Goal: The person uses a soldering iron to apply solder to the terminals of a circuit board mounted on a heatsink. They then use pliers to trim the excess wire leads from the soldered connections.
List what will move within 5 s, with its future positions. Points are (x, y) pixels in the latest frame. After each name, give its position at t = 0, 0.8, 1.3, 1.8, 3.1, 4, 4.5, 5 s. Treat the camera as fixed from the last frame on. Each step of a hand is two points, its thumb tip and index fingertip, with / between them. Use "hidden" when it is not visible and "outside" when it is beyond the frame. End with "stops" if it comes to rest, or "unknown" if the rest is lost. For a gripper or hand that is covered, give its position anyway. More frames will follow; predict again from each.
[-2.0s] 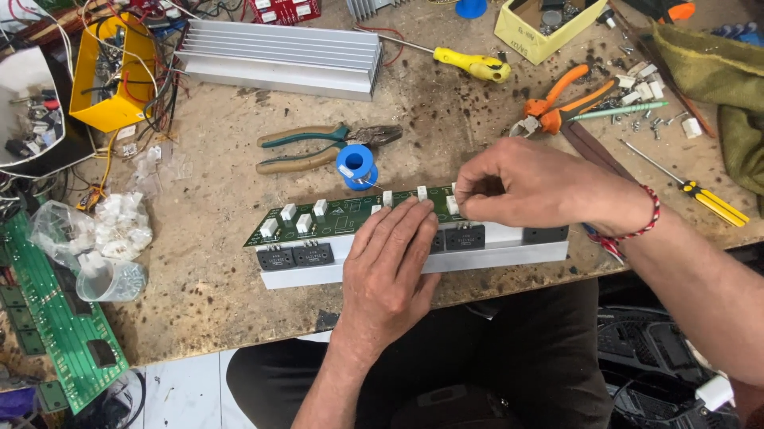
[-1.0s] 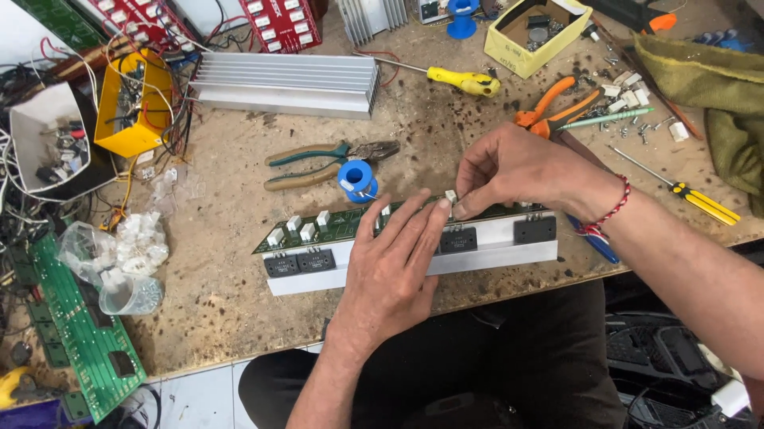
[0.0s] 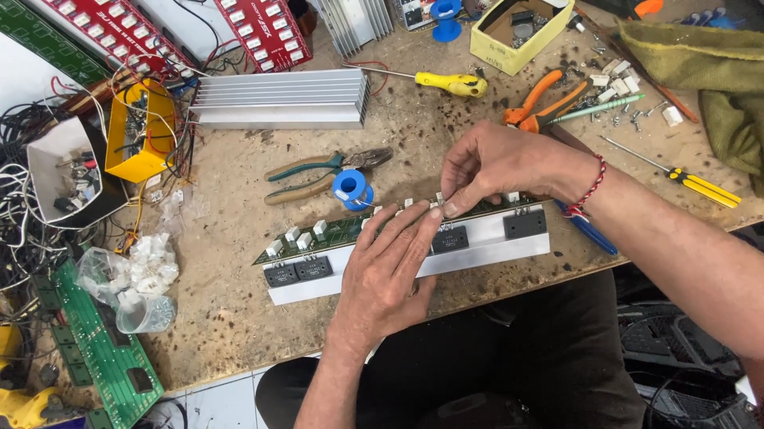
green circuit board mounted on aluminum heatsink: (406, 244) (406, 244) (402, 241) (406, 236) (408, 231) (396, 234) (369, 249) (353, 255)
blue-handled flush cutters: (585, 223) (585, 223) (585, 223) (585, 223) (569, 196) (575, 232) (499, 229) (503, 222)
left hand: (424, 265)/(441, 207) (423, 264)/(440, 209) (412, 258)/(437, 210) (418, 252)/(439, 210) (421, 257)/(426, 210) (416, 261)/(414, 204) (399, 257)/(398, 210) (389, 249)/(389, 212)
right hand: (441, 215)/(448, 201) (472, 216)/(465, 218) (443, 252)/(443, 232) (447, 250)/(449, 227) (569, 236)/(594, 189) (573, 252)/(552, 228) (503, 258)/(545, 230) (505, 247)/(531, 219)

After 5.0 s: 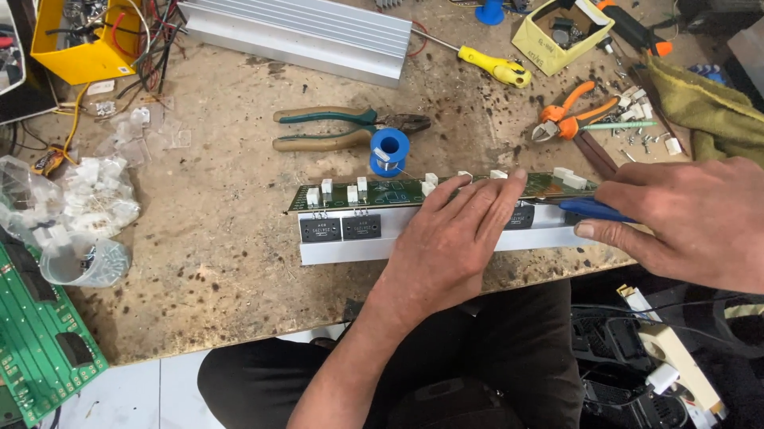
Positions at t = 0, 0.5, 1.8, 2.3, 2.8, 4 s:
green circuit board mounted on aluminum heatsink: (444, 218) (446, 216) (440, 216) (440, 214) (444, 208) (472, 171)
blue-handled flush cutters: (585, 209) (589, 202) (581, 203) (583, 197) (584, 181) (620, 173)
left hand: (484, 218)/(519, 175) (480, 219)/(517, 170) (475, 214)/(509, 167) (471, 216)/(510, 163) (471, 224)/(512, 155) (499, 198)/(505, 103)
right hand: (584, 234)/(601, 211) (588, 231)/(602, 213) (578, 232)/(604, 207) (580, 223)/(602, 213) (572, 206)/(607, 202) (587, 190)/(603, 171)

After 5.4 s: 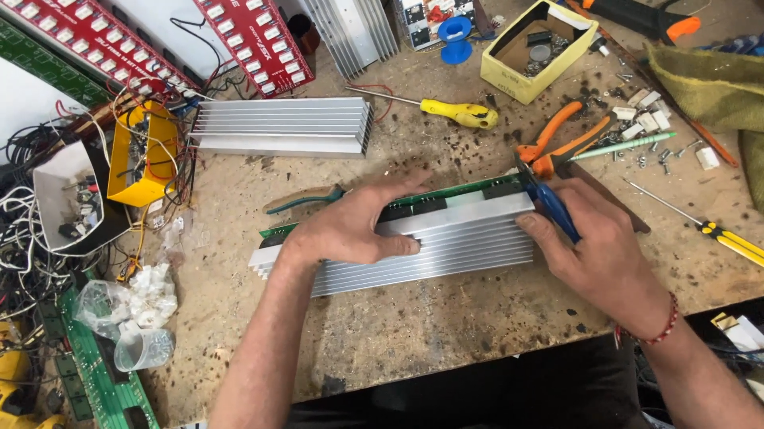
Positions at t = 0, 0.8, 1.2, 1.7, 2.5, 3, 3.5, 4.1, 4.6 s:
green circuit board mounted on aluminum heatsink: (396, 236) (396, 246) (387, 249) (371, 248) (361, 246) (362, 251) stops
blue-handled flush cutters: (548, 203) (559, 235) (564, 236) (489, 194) (464, 192) (443, 198) (407, 200) (416, 198) (429, 200)
left hand: (417, 250)/(431, 186) (418, 282)/(423, 185) (415, 281)/(412, 182) (411, 278)/(394, 185) (400, 279)/(390, 185) (405, 283)/(395, 191) stops
right hand: (524, 222)/(539, 212) (530, 253)/(549, 233) (544, 260)/(552, 227) (483, 223)/(508, 216) (463, 219)/(494, 210) (447, 223)/(486, 207) (412, 225)/(443, 224) (418, 219)/(450, 217) (433, 221)/(467, 218)

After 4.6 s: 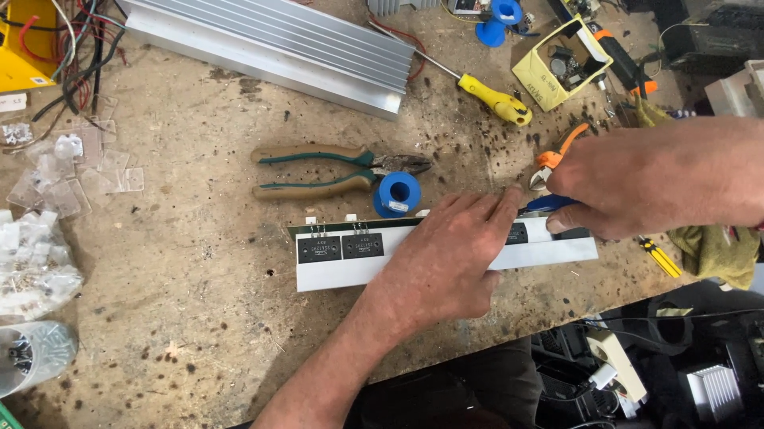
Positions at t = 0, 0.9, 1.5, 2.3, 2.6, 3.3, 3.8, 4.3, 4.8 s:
green circuit board mounted on aluminum heatsink: (444, 245) (445, 248) (444, 246) (447, 248) (447, 247) (451, 247) (468, 245) (510, 236) (526, 237)
blue-handled flush cutters: (548, 204) (558, 203) (556, 198) (562, 189) (562, 188) (565, 190) (563, 187) (573, 186) (594, 184)
left hand: (494, 285)/(518, 189) (493, 279)/(521, 188) (495, 281)/(520, 188) (496, 280)/(521, 189) (497, 281)/(520, 189) (505, 282)/(523, 189) (515, 281)/(532, 196) (549, 262)/(542, 226) (564, 267)/(546, 221)
right hand: (555, 228)/(599, 231) (563, 231)/(603, 240) (556, 225)/(596, 214) (560, 220)/(613, 212) (560, 218)/(614, 209) (560, 219)/(609, 216) (568, 217)/(599, 219) (565, 212)/(619, 210) (580, 217)/(633, 204)

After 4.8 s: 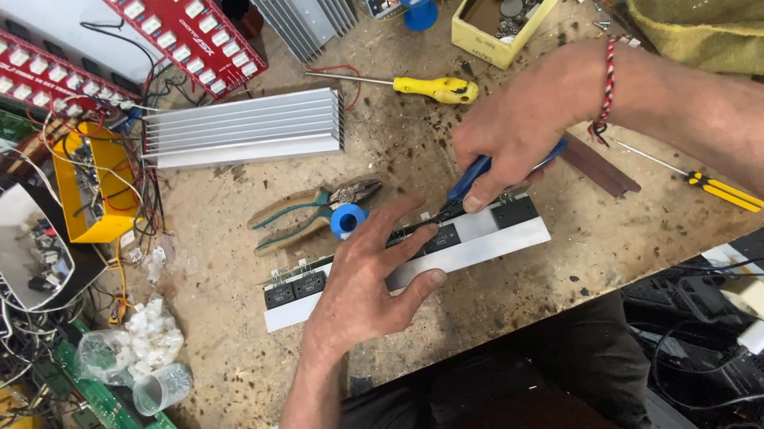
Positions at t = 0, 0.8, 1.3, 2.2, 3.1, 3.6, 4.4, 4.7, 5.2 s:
green circuit board mounted on aluminum heatsink: (405, 255) (402, 260) (402, 265) (403, 289) (381, 300) (390, 301) stops
blue-handled flush cutters: (473, 176) (543, 194) (666, 250) (515, 279) (519, 281) (528, 276) (521, 229) (516, 231) (510, 228)
left hand: (445, 277)/(436, 228) (441, 276)/(435, 230) (435, 283)/(408, 209) (422, 316)/(406, 264) (393, 306)/(402, 276) (426, 317)/(402, 279) stops
right hand: (470, 215)/(525, 184) (541, 222)/(540, 199) (632, 237)/(644, 236) (507, 310)/(566, 290) (506, 307)/(553, 271) (517, 308)/(549, 272) (519, 261)/(536, 233) (514, 265)/(541, 238) (505, 268)/(528, 234)

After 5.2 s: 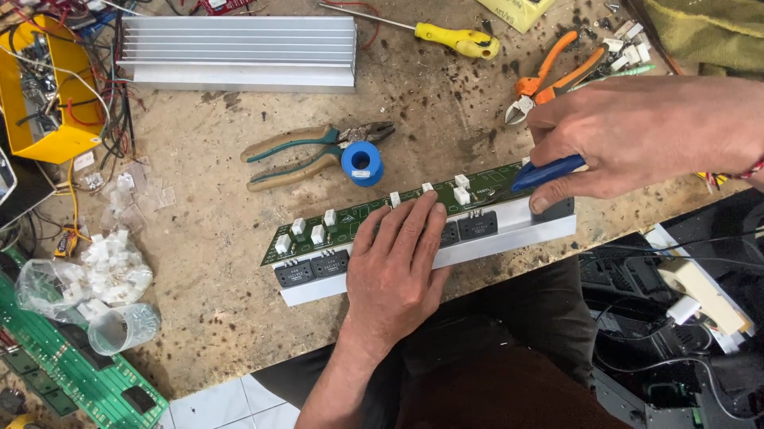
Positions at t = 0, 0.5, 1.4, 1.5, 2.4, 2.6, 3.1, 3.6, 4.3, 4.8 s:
green circuit board mounted on aluminum heatsink: (420, 232) (421, 233) (428, 232) (428, 231) (430, 229) (430, 230) (434, 231) (433, 231) (436, 230) (444, 228)
blue-handled flush cutters: (542, 174) (540, 175) (538, 170) (538, 169) (536, 171) (536, 167) (532, 160) stops
left hand: (447, 255)/(442, 209) (445, 256)/(441, 208) (448, 259)/(443, 206) (448, 260)/(443, 205) (448, 258)/(444, 201) (447, 258)/(444, 203) (451, 258)/(446, 204) (450, 259)/(446, 204) (451, 258)/(447, 201) (470, 253)/(453, 198)
right hand: (537, 209)/(555, 182) (535, 211)/(568, 177) (532, 205)/(571, 173) (531, 205)/(571, 174) (523, 207)/(588, 178) (520, 204)/(588, 174) (521, 197)/(589, 164) (527, 193)/(558, 179) (531, 193)/(578, 162) (530, 187)/(580, 164)

